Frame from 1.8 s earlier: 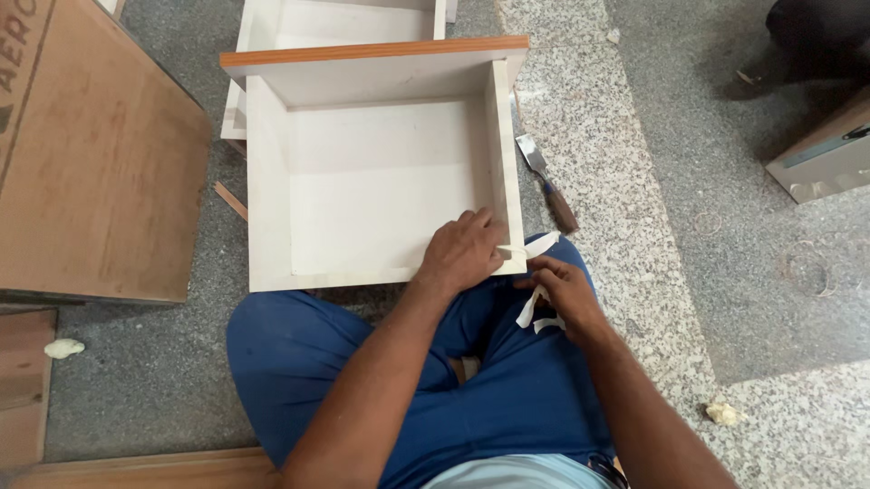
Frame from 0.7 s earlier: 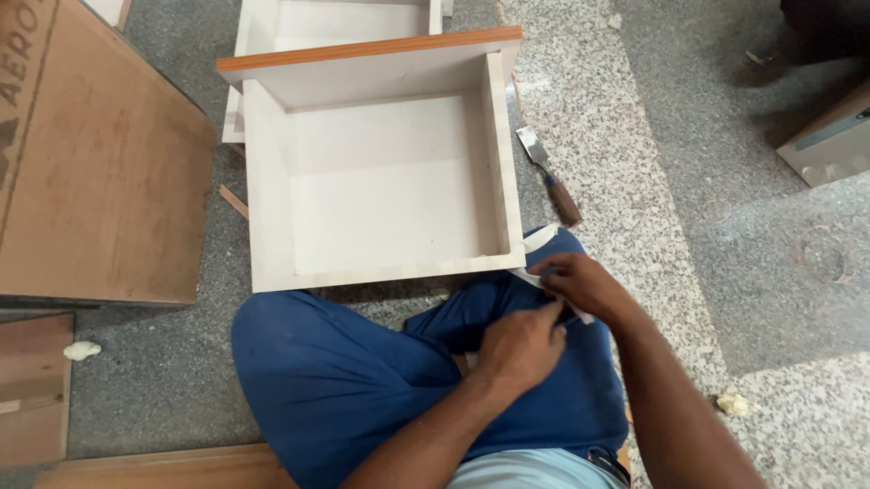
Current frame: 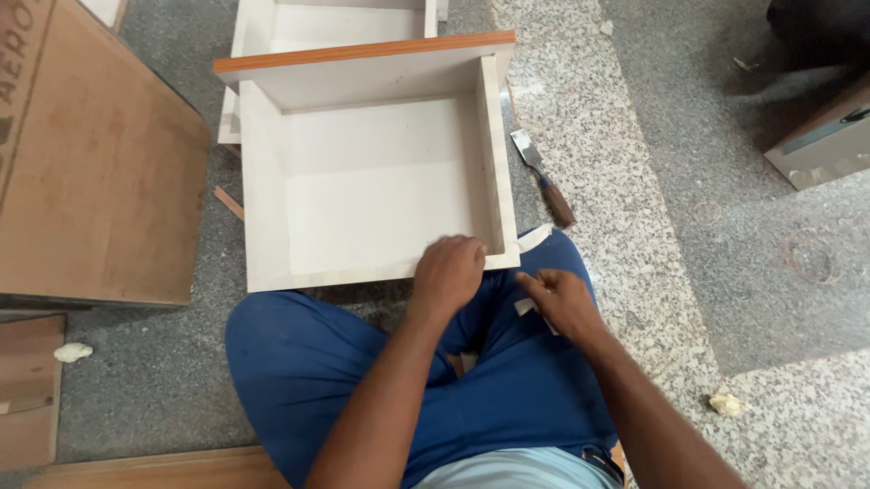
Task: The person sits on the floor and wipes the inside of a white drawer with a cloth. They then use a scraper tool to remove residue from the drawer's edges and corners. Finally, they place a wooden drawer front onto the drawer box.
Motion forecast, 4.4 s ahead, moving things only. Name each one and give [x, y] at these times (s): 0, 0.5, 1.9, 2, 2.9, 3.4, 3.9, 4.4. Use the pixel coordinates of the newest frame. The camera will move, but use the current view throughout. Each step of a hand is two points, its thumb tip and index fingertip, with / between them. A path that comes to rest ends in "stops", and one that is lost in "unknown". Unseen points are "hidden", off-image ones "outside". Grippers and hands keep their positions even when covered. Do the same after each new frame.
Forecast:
white drawer with wood-trimmed front: [375, 166] [375, 166] [372, 170] [373, 167] [361, 175] [363, 175] [360, 169] [351, 155]
crumpled wad of masking tape: [531, 310] [533, 313] [529, 279] [531, 262] [519, 277] hidden hidden hidden
left hand: [483, 248]/[479, 250] [492, 232]/[486, 233] [449, 268]/[452, 270] [456, 263]/[458, 263] [454, 276]/[457, 265] [416, 287]/[411, 233] [347, 267]/[357, 254] [342, 258]/[340, 237]
right hand: [523, 278]/[545, 305] [520, 280]/[520, 275] [524, 249]/[532, 226] [522, 233]/[514, 235] [504, 254]/[507, 260] [491, 237]/[507, 238] [502, 207]/[514, 218] [537, 192]/[543, 220]

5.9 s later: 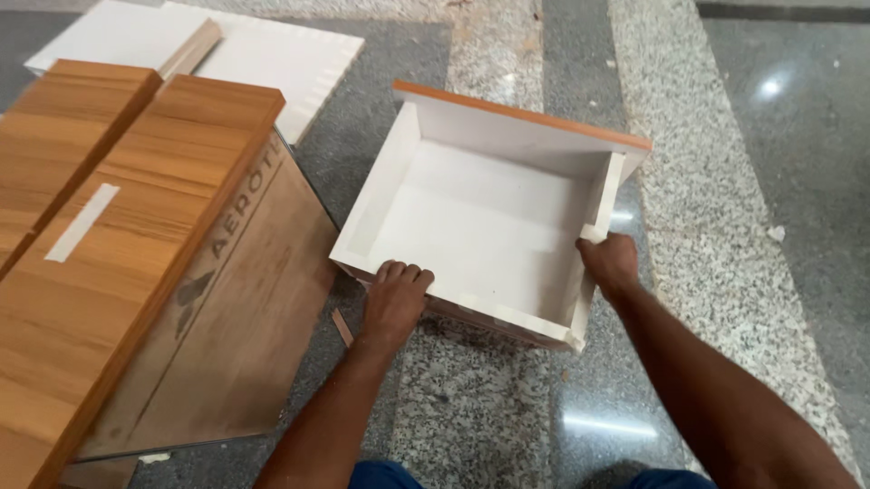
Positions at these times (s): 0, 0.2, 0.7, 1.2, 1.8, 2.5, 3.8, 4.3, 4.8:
white drawer with wood-trimmed front: [483, 217] [476, 221] [478, 226] [480, 252] [476, 279] stops
crumpled wad of masking tape: [591, 235] [624, 279] [591, 343] [605, 373] [647, 430] [631, 475] [614, 430] [608, 429] [610, 441]
left hand: [425, 295]/[428, 276] [379, 279]/[336, 259] [318, 284]/[347, 275] [312, 326]/[343, 313] [329, 376]/[313, 370] [610, 414]/[603, 407] [596, 421]/[597, 415] stops
right hand: [579, 244]/[591, 241] [621, 254]/[606, 269] [575, 339]/[567, 354] [585, 372]/[578, 385] [642, 416]/[625, 406] [623, 462]/[608, 448] [598, 419]/[593, 411] [597, 429]/[594, 412] [604, 430]/[603, 430]

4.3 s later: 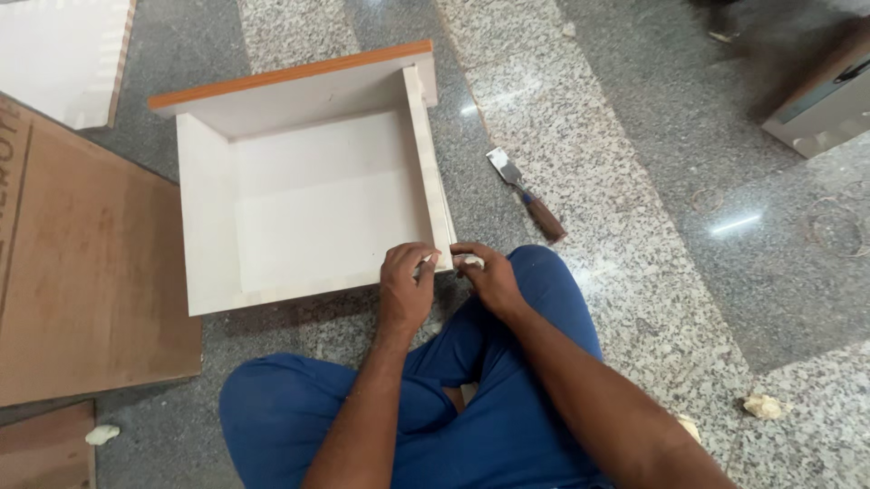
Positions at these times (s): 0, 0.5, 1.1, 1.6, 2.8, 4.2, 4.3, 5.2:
crumpled wad of masking tape: [469, 262] [474, 270] [486, 297] [466, 335] [467, 325] [581, 168] [518, 197] [481, 231]
left hand: [432, 259]/[434, 253] [432, 258]/[434, 253] [432, 257]/[433, 250] [436, 289]/[435, 284] [424, 307]/[418, 293] [429, 267]/[437, 268] [429, 264]/[441, 266] [416, 266]/[415, 262]
right hand: [459, 266]/[456, 254] [465, 264]/[468, 265] [466, 288]/[466, 293] [454, 309]/[444, 325] [456, 302]/[452, 316] [553, 130]/[539, 159] [490, 195]/[497, 208] [473, 211]/[466, 211]

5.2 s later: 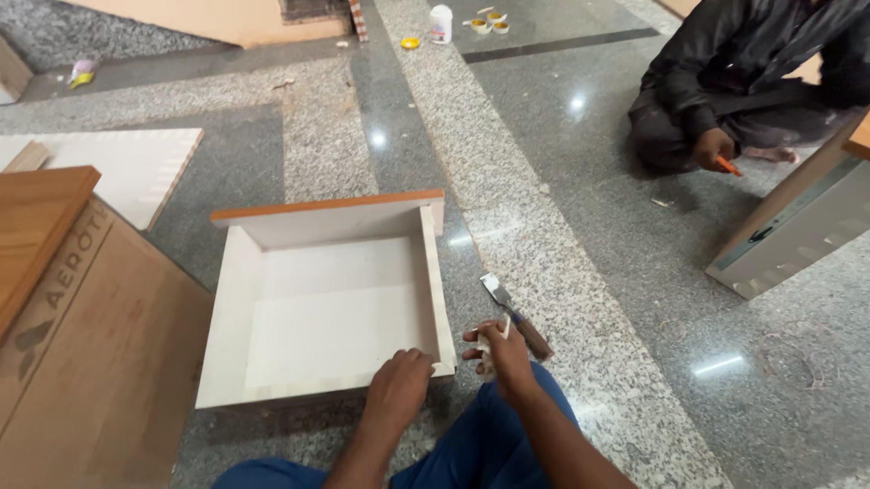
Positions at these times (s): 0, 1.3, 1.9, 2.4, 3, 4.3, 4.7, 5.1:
crumpled wad of masking tape: [489, 345] [487, 408] [460, 428] [473, 445] [468, 446] stops
left hand: [431, 372]/[429, 368] [422, 353]/[426, 356] [436, 401]/[425, 382] [435, 388]/[417, 361] [429, 390]/[415, 362] [430, 364]/[426, 363] stops
right hand: [483, 326]/[477, 327] [473, 374]/[466, 377] [452, 389]/[444, 407] [460, 406]/[462, 430] [455, 408]/[457, 430] [451, 413]/[453, 435] [453, 409]/[454, 433] [450, 413]/[443, 420]

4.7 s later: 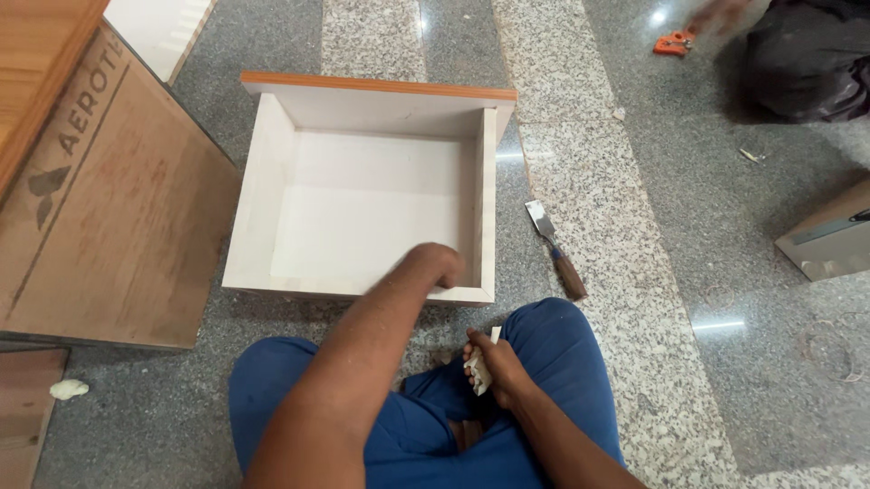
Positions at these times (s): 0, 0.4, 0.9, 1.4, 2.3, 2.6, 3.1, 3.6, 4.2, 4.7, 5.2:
crumpled wad of masking tape: [478, 367] [477, 364] [474, 360] [472, 347] [486, 361] [476, 350] [438, 301] [444, 247] [459, 237] [450, 244] [456, 247]
left hand: [451, 278]/[443, 278] [453, 275]/[451, 273] [458, 262]/[456, 266] [455, 338]/[457, 331] [433, 314]/[434, 307] [426, 300]/[423, 304] [419, 299]/[428, 307] [416, 316]/[392, 300] [420, 325]/[388, 303] [425, 325]/[411, 299] [423, 325]/[400, 300]
right hand: [470, 328]/[468, 351] [469, 332]/[460, 338] [474, 318]/[458, 335] [474, 308]/[451, 315] [486, 329]/[470, 323] [472, 334]/[461, 326] [433, 311]/[414, 280] [432, 253]/[447, 254] [460, 221]/[454, 204] [434, 227]/[443, 244] [435, 228]/[447, 242]

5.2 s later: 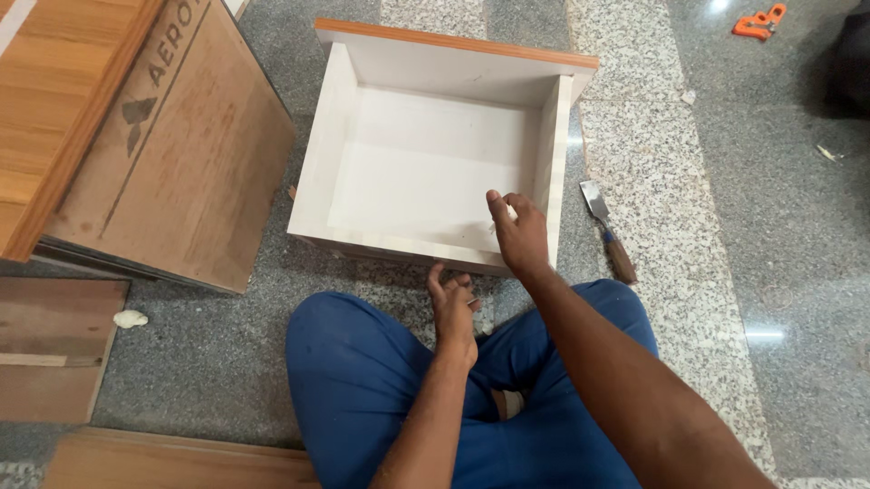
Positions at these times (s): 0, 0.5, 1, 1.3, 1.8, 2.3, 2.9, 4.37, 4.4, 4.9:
crumpled wad of masking tape: [510, 213] [504, 215] [505, 215] [505, 213] [503, 211] [510, 211] [493, 244] [402, 227] [401, 227] [426, 226]
left hand: [467, 289]/[443, 263] [458, 276]/[442, 253] [473, 237]/[449, 251] [476, 235]/[449, 249] [445, 243]/[433, 234] [455, 216]/[449, 231] [443, 259]/[442, 259] [390, 263]/[406, 267] stops
right hand: [493, 191]/[500, 208] [500, 195]/[498, 203] [499, 199]/[496, 201] [499, 198]/[496, 201] [495, 197]/[493, 201] [495, 199]/[497, 197] [460, 247]/[475, 229] [392, 244]/[394, 244] [390, 244]/[391, 243] [393, 220]/[398, 220]

